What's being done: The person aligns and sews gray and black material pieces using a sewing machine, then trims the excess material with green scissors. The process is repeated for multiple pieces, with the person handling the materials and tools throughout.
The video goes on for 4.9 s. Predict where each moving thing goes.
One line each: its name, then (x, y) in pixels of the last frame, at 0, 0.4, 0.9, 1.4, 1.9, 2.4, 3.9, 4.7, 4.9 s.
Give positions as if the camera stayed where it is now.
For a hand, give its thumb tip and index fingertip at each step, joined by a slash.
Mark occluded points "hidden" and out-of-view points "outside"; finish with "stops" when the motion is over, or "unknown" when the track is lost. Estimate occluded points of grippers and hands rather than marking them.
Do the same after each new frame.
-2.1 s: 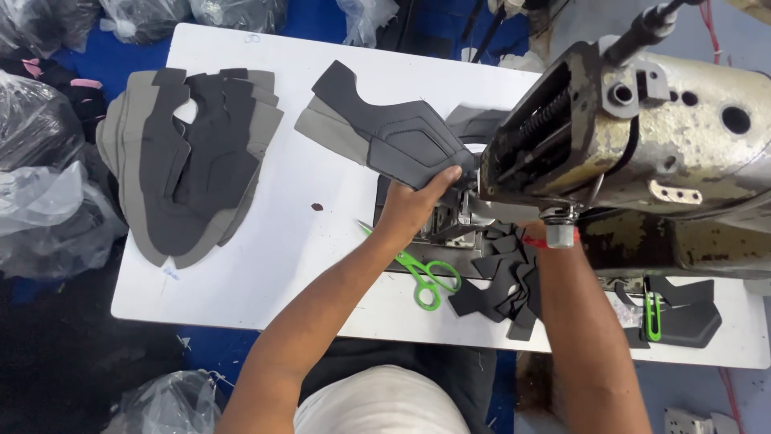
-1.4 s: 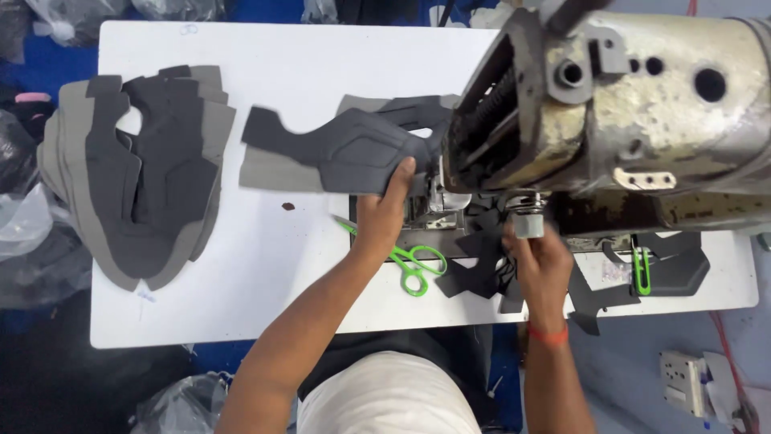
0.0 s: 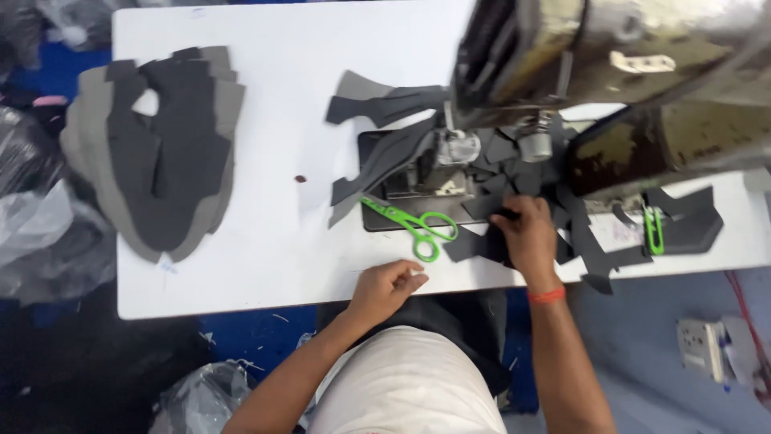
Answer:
gray and black shoe upper: (163, 157) (163, 157) (159, 149) (123, 166) (427, 243) (469, 250) (470, 244) (434, 258) (435, 257)
small black overlay piece: (512, 217) (517, 202) (494, 245) (406, 316) (512, 286) (648, 248) (456, 251) (401, 269) (400, 268)
left hand: (419, 276)/(415, 272) (360, 201)/(360, 211) (139, 173)/(101, 187) (80, 169)/(71, 169) (328, 305)/(324, 272) (448, 268)/(448, 247) (448, 282)/(439, 271) (409, 296)/(404, 277) (410, 299)/(403, 278)
right hand: (494, 222)/(507, 204) (548, 206)/(558, 204) (535, 271)/(529, 255) (417, 306)/(409, 300) (461, 302)/(457, 301) (644, 292)/(656, 284) (461, 301)/(466, 278) (439, 317)/(444, 283) (439, 315)/(442, 282)

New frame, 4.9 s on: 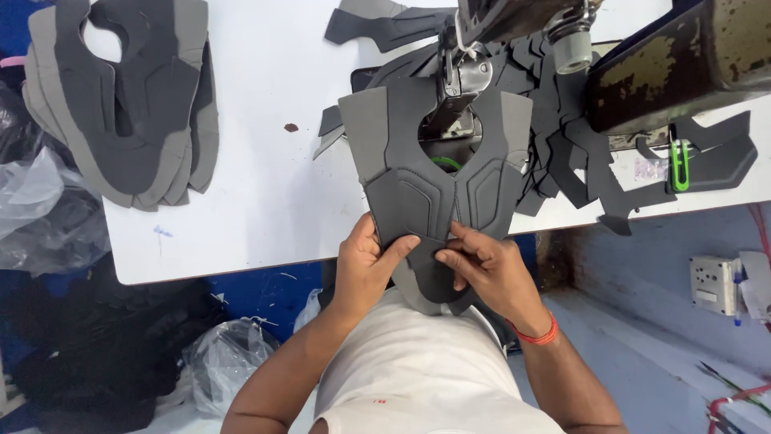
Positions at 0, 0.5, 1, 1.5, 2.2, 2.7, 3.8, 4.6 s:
gray and black shoe upper: (440, 195) (439, 200) (471, 182) (473, 183) (476, 179) (476, 180) (476, 180) (466, 181)
small black overlay piece: (401, 207) (407, 217) (404, 191) (406, 189) (408, 188) (408, 189) (408, 187) (410, 197)
left hand: (413, 239)/(405, 217) (426, 253)/(427, 246) (437, 232)/(433, 220) (441, 231)/(435, 220) (444, 230)/(436, 220) (445, 232)/(436, 224) (444, 230)/(436, 220) (446, 238)/(442, 227)
right hand: (446, 255)/(448, 221) (446, 267)/(450, 233) (513, 242)/(531, 196) (517, 241)/(537, 201) stops

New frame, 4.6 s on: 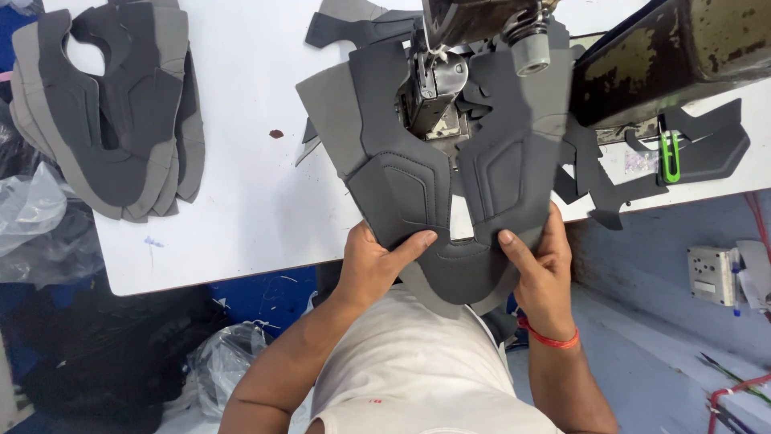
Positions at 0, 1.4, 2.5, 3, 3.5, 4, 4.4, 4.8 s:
gray and black shoe upper: (452, 178) (492, 200) (451, 187) (449, 174) (439, 151) (436, 115) (430, 110) (431, 92)
small black overlay piece: (395, 197) (473, 214) (440, 204) (438, 191) (433, 148) (426, 108) (423, 101) (425, 84)
left hand: (431, 238)/(428, 226) (474, 230)/(456, 198) (415, 171)/(402, 189) (413, 155)/(386, 180) (408, 106)/(402, 126) (401, 66)/(386, 72) (407, 81)/(381, 45) (412, 63)/(375, 22)
right hand: (506, 234)/(527, 193) (488, 264)/(496, 247) (462, 255)/(472, 222) (461, 245)/(471, 216) (453, 203)/(488, 139) (456, 158)/(489, 80) (456, 157)/(486, 80) (457, 128)/(484, 51)

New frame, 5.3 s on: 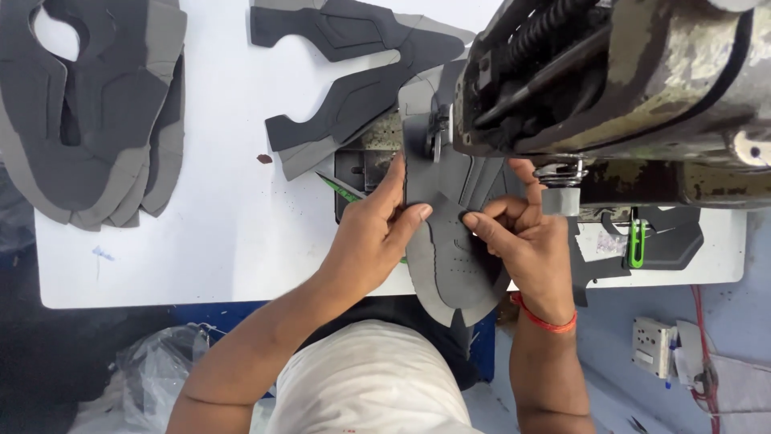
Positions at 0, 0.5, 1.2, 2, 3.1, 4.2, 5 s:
gray and black shoe upper: (455, 193) (454, 179) (422, 187) (402, 190) (410, 158) (443, 169) (437, 176)
small black overlay piece: (446, 175) (445, 159) (452, 173) (437, 167) (417, 98) (419, 97) (393, 116)
left hand: (426, 212)/(402, 151) (426, 183)/(404, 124) (423, 147)/(454, 115) (421, 196)/(431, 107) (419, 144)/(430, 76) (424, 138)/(419, 89) (417, 163)/(400, 121)
right hand: (470, 219)/(493, 176) (469, 200)/(494, 145) (437, 194)/(470, 166) (463, 183)/(476, 154) (450, 257)/(439, 273) (480, 204)/(492, 180) (477, 209)/(490, 182)

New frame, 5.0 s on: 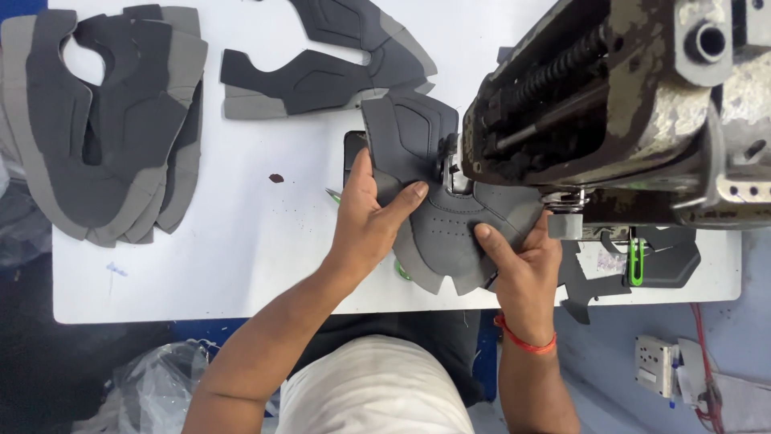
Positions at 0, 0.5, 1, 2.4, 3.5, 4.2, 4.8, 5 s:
gray and black shoe upper: (331, 63) (331, 63) (331, 63) (291, 181) (266, 32) stops
gray and black shoe upper: (446, 199) (450, 178) (445, 171) (431, 180) (431, 180) (411, 173) (396, 148) (385, 133)
small black overlay piece: (404, 142) (395, 137) (393, 131) (395, 178) (395, 178) (377, 176) (374, 157) (373, 141)
green scissors: (395, 259) (395, 259) (395, 259) (357, 313) (402, 255) (408, 252) stops
left hand: (424, 184)/(407, 145) (425, 178)/(392, 137) (394, 166)/(388, 145) (299, 232)/(275, 192) (308, 220)/(304, 219) (428, 204)/(433, 204) (428, 177)/(435, 185) (429, 161)/(438, 177)
right hand: (479, 227)/(491, 201) (494, 197)/(509, 174) (521, 200)/(507, 188) (377, 340)/(402, 306) (424, 279)/(434, 261) (485, 234)/(503, 197) (494, 199)/(492, 200) (501, 182)/(492, 196)

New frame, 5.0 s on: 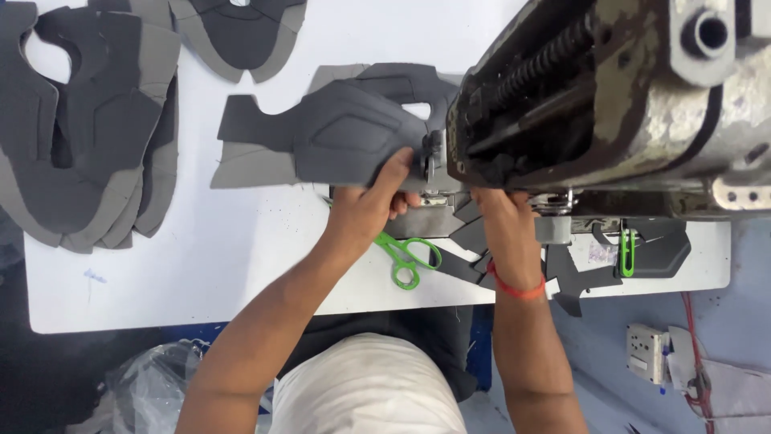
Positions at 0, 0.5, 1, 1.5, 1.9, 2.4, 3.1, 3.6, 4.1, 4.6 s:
gray and black shoe upper: (75, 127) (75, 127) (75, 127) (75, 127) (98, 132) (5, 237) (467, 280) (479, 269) (478, 279) (431, 278)
small black overlay piece: (349, 139) (360, 156) (373, 147) (373, 147) (373, 147) (373, 147) (373, 147) (373, 147) (373, 147) hidden
small black overlay piece: hidden hidden (546, 245) (538, 225) (607, 233) (509, 249) (652, 387) (452, 293) (452, 296) (405, 299)
left hand: (406, 157)/(416, 173) (390, 170)/(394, 163) (368, 309)/(364, 305) (26, 147)/outside (83, 174)/(3, 175) outside (438, 308)/(433, 299) (419, 302)/(426, 299) (445, 324)/(442, 295) (401, 334)/(405, 308)
right hand: (484, 176)/(475, 191) (461, 298)/(459, 283) (562, 245)/(573, 239) (565, 224)/(568, 219) (608, 250)/(637, 237) (536, 271)/(558, 247) (660, 394)/(685, 382) (450, 332)/(454, 313) (445, 335)/(447, 317) (468, 331)/(462, 303)

